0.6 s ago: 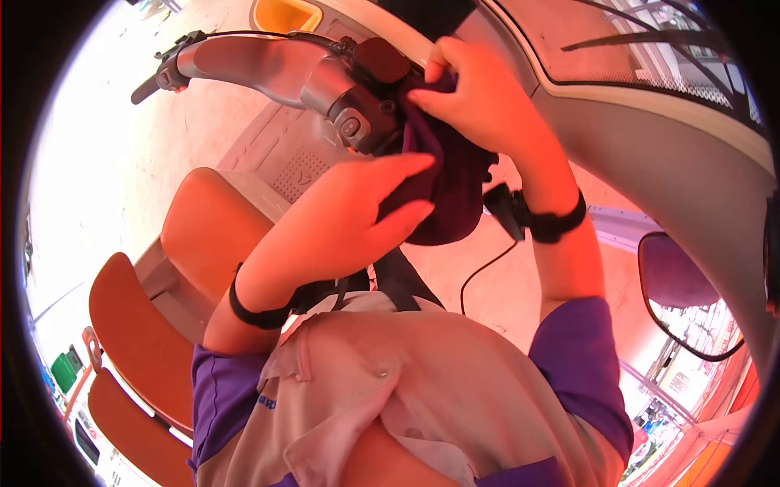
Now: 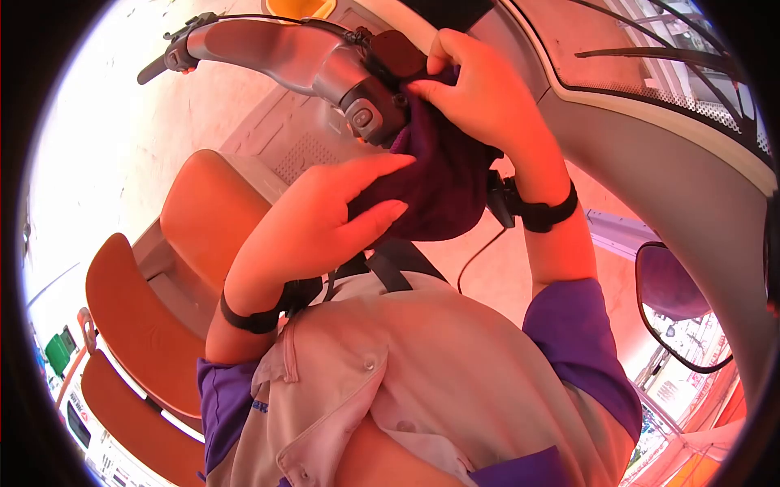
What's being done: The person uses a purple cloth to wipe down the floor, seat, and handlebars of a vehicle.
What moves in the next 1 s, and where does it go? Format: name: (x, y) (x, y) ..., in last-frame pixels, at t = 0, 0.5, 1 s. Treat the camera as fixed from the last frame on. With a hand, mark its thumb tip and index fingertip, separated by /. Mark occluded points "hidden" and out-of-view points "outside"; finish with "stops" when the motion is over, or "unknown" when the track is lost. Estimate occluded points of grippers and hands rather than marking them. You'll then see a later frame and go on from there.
left hand: (390, 212)/(403, 170) (402, 195)/(410, 161) (387, 200)/(395, 161)

